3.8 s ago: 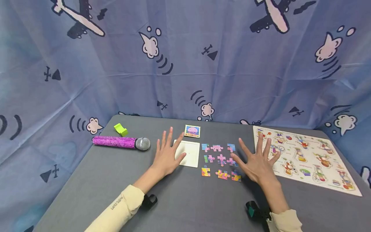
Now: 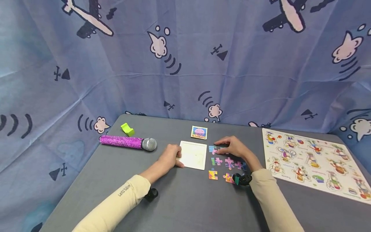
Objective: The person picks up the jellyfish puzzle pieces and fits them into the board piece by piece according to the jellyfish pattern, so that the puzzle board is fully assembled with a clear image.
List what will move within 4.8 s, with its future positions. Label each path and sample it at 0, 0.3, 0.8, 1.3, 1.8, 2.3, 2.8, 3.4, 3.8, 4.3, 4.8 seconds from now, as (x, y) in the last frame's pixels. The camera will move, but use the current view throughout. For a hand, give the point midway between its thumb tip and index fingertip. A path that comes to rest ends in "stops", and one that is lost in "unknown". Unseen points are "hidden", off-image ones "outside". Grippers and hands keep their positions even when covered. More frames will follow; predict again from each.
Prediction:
blue and pink corner puzzle piece: (212, 150) (212, 149) (212, 149) (213, 144) (214, 144) (214, 145) (210, 148) (202, 148) (194, 147) (187, 147) (186, 147)
right hand: (222, 148) (222, 149) (221, 148) (222, 144) (224, 144) (224, 144) (220, 147) (212, 147) (205, 146) (196, 146) (196, 146)

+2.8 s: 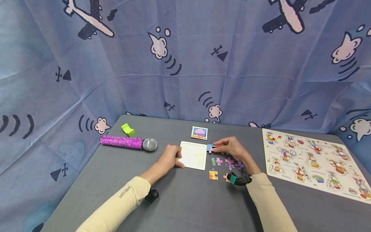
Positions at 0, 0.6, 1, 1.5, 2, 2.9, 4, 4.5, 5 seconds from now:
blue and pink corner puzzle piece: (210, 148) (202, 148) (195, 147) (187, 147) stops
right hand: (220, 147) (212, 148) (205, 147) (197, 146) (196, 146) (197, 145) (224, 142) (233, 147) (233, 150)

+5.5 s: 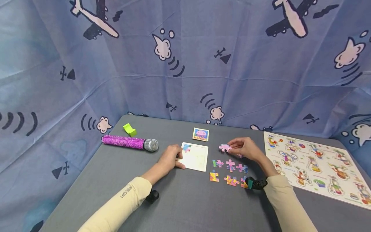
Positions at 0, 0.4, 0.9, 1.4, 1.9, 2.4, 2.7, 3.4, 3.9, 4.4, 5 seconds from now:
pink edge puzzle piece: (225, 148) (222, 148) (219, 148) (214, 148) (208, 148) (201, 149) (198, 148) (193, 148) stops
right hand: (234, 148) (232, 148) (229, 148) (223, 148) (218, 148) (211, 149) (208, 149) (203, 149) stops

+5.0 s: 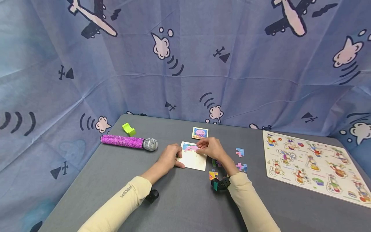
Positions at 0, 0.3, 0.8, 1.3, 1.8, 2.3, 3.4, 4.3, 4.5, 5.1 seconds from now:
right hand: (203, 149) (203, 148) (207, 145) (213, 143) (221, 143) (229, 143) (248, 146) (248, 152) (249, 151) (253, 150)

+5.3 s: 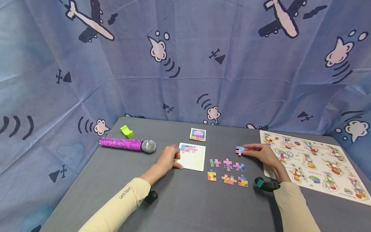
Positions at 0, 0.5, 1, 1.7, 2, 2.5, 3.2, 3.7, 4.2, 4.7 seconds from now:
blue and pink corner puzzle piece: (240, 150) (236, 149) (230, 149) (223, 149) (219, 150) (212, 150) (201, 149) stops
right hand: (250, 149) (246, 149) (240, 148) (232, 148) (229, 148) (221, 148) (210, 148) (208, 150) stops

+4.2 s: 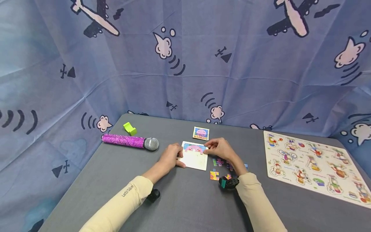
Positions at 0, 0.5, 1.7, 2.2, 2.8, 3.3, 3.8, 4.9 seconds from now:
green and pink puzzle piece: (218, 162) (218, 162) (218, 162) (218, 162) (218, 163) (219, 162) (221, 155) (214, 150)
right hand: (211, 150) (210, 149) (212, 148) (222, 153) (226, 161) (227, 161) (230, 156) (223, 151)

